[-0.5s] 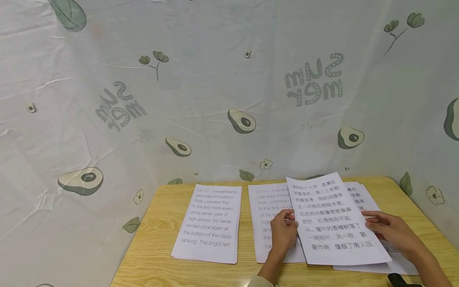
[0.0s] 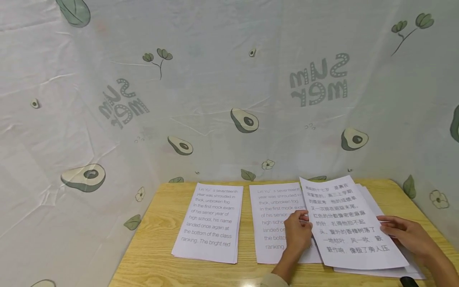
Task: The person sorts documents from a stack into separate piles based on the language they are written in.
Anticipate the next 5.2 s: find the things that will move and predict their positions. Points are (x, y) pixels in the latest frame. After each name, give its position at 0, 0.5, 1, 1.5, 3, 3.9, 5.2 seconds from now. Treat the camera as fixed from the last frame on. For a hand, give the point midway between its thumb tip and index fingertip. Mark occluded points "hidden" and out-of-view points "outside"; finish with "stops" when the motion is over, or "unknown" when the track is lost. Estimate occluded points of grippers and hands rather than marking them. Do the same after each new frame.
white sheet with Chinese text: (349, 222) (358, 225) stops
left hand: (315, 217) (325, 218) (326, 220) (322, 216) (259, 214) (260, 217) (258, 214)
right hand: (381, 222) (391, 224) (394, 228) (391, 226) (317, 221) (315, 222) (314, 219)

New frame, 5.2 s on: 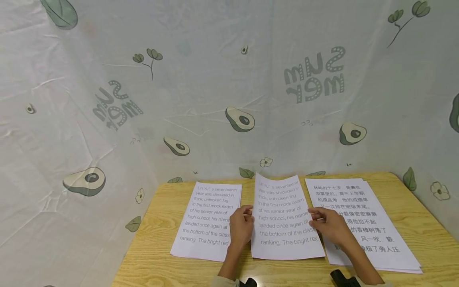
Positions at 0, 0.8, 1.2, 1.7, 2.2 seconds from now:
white sheet with English text: (283, 217) (272, 214) (256, 214) (236, 217) hidden
left hand: (257, 212) (245, 210) (231, 209) (214, 211) unknown
right hand: (313, 216) (302, 213) (286, 214) (266, 216) unknown

